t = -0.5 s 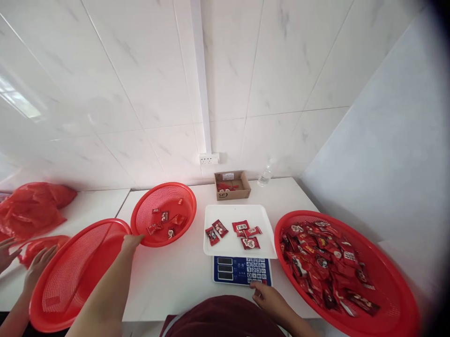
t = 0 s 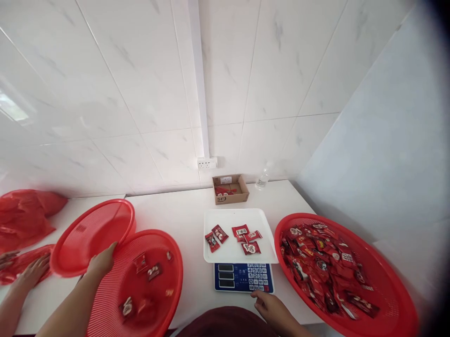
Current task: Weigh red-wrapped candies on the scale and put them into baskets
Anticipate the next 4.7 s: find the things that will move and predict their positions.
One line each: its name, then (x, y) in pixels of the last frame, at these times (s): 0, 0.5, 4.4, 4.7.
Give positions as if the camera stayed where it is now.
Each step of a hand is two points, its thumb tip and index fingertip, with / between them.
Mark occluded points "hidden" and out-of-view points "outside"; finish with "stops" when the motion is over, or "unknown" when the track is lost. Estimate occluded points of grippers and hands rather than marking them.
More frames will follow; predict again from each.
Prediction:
red plastic basket: (94, 236) (135, 225) (167, 235) (167, 235)
left hand: (107, 258)/(117, 244) (134, 240)/(139, 233) unknown
right hand: (257, 303)/(249, 297) (245, 269)/(241, 266) (306, 279)/(303, 256) (324, 271)/(325, 259)

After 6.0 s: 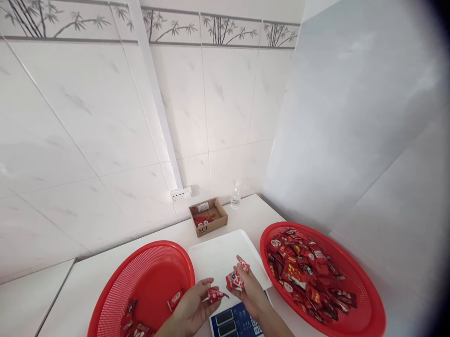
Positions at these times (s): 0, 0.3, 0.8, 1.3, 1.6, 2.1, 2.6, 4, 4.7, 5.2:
red candy with white dots: (215, 295) (199, 302) outside outside (216, 298) (210, 271) stops
red candy with dark lettering: (234, 281) (229, 265) stops
red and white patterned candy: (244, 268) (252, 272) (242, 254) stops
left hand: (210, 282)/(211, 279) (195, 288)/(197, 285) (195, 322)/(195, 312) (210, 321)/(210, 334) (202, 315)/(199, 306) (210, 322)/(209, 320) (236, 308)/(230, 310) (248, 298)/(241, 298) (249, 302)/(242, 302) (249, 308)/(242, 307)
right hand: (237, 260)/(237, 255) (245, 260)/(246, 254) (232, 277)/(232, 271) outside (219, 305)/(215, 318) (291, 268)/(289, 259) (308, 260)/(315, 251) (314, 259)/(313, 256) (307, 247)/(308, 249) (321, 262)/(321, 259)

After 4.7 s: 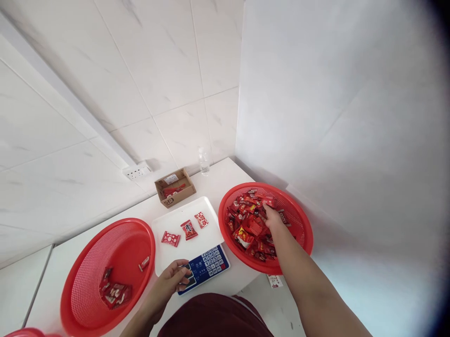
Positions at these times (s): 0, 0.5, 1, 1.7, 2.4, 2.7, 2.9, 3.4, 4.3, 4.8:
red plastic basket: (28, 333) (28, 333) (28, 333) (28, 333) (28, 333) (28, 333) (28, 333) (28, 333) (28, 333) (44, 336)
red plastic basket: (108, 277) (108, 277) (108, 277) (108, 277) (108, 277) (108, 277) (108, 277) (103, 283) (71, 269) outside
red candy with white dots: (171, 239) (171, 239) (171, 239) (171, 239) (171, 239) (171, 239) (172, 241) (184, 234) stops
red candy with dark lettering: (189, 229) (189, 229) (189, 229) (189, 229) (189, 229) (189, 231) hidden hidden (201, 234) (201, 234)
red and white patterned candy: (201, 220) (201, 220) (201, 220) (201, 220) (201, 222) (191, 223) stops
left hand: (187, 266)/(189, 263) (186, 270)/(188, 267) (179, 284)/(183, 278) (146, 307)/(155, 298) (118, 319)/(127, 306) (120, 320)/(129, 308) (128, 318)/(135, 306) (126, 309)/(133, 296) (95, 288)/(102, 276) unknown
right hand: (263, 204)/(264, 205) (271, 215)/(271, 212) unknown

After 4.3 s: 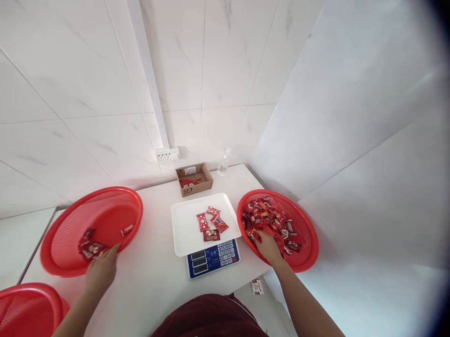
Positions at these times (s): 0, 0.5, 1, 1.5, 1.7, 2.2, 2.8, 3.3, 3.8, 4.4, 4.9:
red plastic basket: (30, 312) (62, 303) (92, 294) (112, 301) (118, 292) (121, 295) (125, 276) (128, 269) (124, 273) (125, 275) (122, 276)
red plastic basket: (92, 230) outside stops
dark red candy: (212, 235) (212, 235) (212, 235) (212, 235) (212, 235) (212, 232) (213, 229) (213, 226) (202, 227) (135, 287) (135, 287)
red and yellow candy: hidden hidden hidden (254, 217) (222, 217) (206, 215) (179, 233) (149, 254) stops
right hand: (255, 237)/(253, 231) (269, 221)/(268, 217) (265, 215)/(262, 214) (257, 215)/(255, 215) (229, 217)/(226, 214) (209, 231)/(208, 216) (203, 227)/(204, 212) (212, 231)/(214, 219) (196, 234)/(199, 221) (197, 224)/(201, 209) (201, 220)/(200, 218)

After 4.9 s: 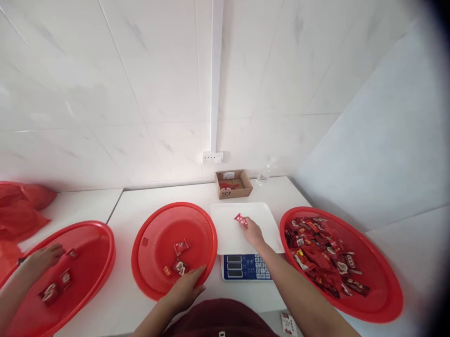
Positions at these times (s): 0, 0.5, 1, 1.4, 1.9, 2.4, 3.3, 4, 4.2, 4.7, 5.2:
red plastic basket: (174, 251) (176, 247) (176, 245) (176, 245) (173, 243) (169, 235) stops
red candy with white dots: (240, 220) (182, 248) stops
square red candy packet: hidden hidden hidden hidden hidden hidden (322, 259) (274, 261) (262, 255) (241, 230) (241, 230)
bunch of orange-red candies: hidden hidden hidden hidden hidden hidden (341, 255) (297, 252) (289, 249) (276, 248) (267, 239)
left hand: (204, 287)/(207, 266) (205, 288)/(207, 266) (204, 239)/(202, 225) unknown
right hand: (241, 222)/(239, 221) (211, 249)/(209, 234) (251, 283)/(248, 269) (281, 282)/(277, 271) (296, 249)/(291, 245) (298, 255)/(307, 241) (337, 252)/(331, 248) (293, 249)/(284, 247) (285, 243)/(280, 245) (270, 244)/(269, 246) (262, 232)/(260, 232)

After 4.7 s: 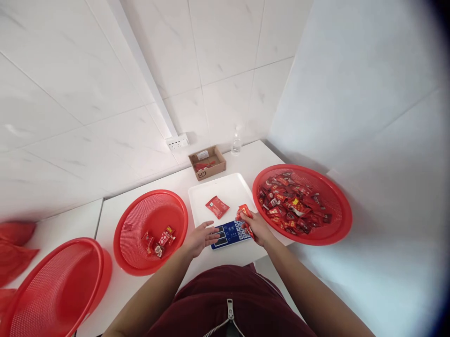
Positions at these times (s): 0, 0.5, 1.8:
bunch of orange-red candies: (245, 214) (236, 208) (226, 201)
left hand: (217, 227)/(214, 221) (204, 243)/(203, 239) (189, 244)/(190, 242)
right hand: (239, 212)/(239, 214) (232, 204)/(232, 204) (221, 198)/(218, 195)

